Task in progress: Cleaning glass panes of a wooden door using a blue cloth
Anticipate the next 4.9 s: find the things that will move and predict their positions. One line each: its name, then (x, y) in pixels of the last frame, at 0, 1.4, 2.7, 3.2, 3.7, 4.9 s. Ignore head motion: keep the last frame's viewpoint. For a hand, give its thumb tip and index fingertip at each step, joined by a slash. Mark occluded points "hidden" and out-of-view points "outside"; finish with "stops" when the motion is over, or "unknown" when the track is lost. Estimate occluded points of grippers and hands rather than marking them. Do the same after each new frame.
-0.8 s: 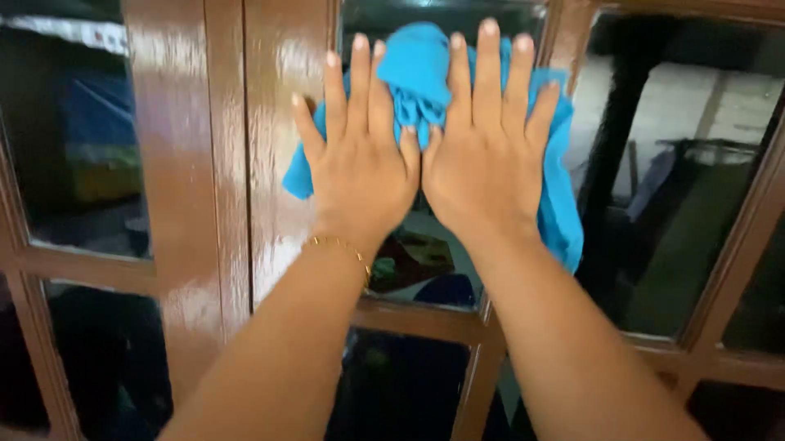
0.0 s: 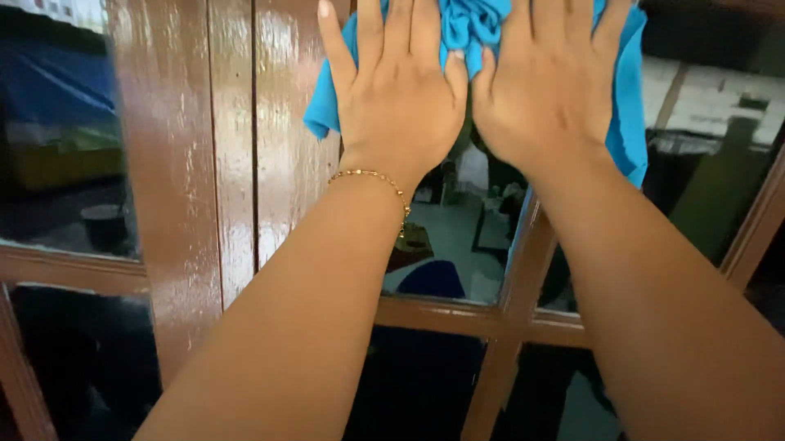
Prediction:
blue cloth: (476, 55) (447, 225) (458, 204) (444, 211) (458, 114) (347, 297)
left hand: (453, 48)/outside (432, 231)/(423, 173) (442, 197)/(449, 136) (434, 211)/(424, 154) (442, 113)/(438, 36) (341, 306)/(326, 254)
right hand: (488, 42)/outside (450, 214)/(468, 167) (469, 197)/(493, 143) (447, 198)/(473, 145) (472, 95)/(498, 33) (356, 298)/(373, 264)

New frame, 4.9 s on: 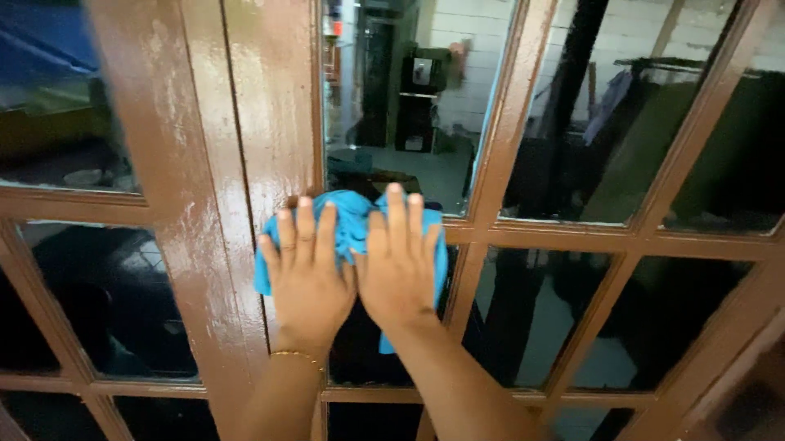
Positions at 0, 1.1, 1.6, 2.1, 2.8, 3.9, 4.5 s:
blue cloth: (352, 247) (570, 278) (434, 290) (479, 380) (482, 306) (495, 313) (504, 318)
left hand: (346, 257)/(330, 205) (560, 287)/(582, 243) (427, 305)/(410, 266) (481, 395)/(475, 368) (447, 298)/(458, 287) (461, 320)/(470, 310) (473, 310)/(482, 298)
right hand: (359, 249)/(375, 215) (580, 281)/(614, 248) (453, 288)/(463, 255) (502, 381)/(509, 349) (508, 288)/(502, 273) (528, 319)/(517, 295) (526, 323)/(500, 309)

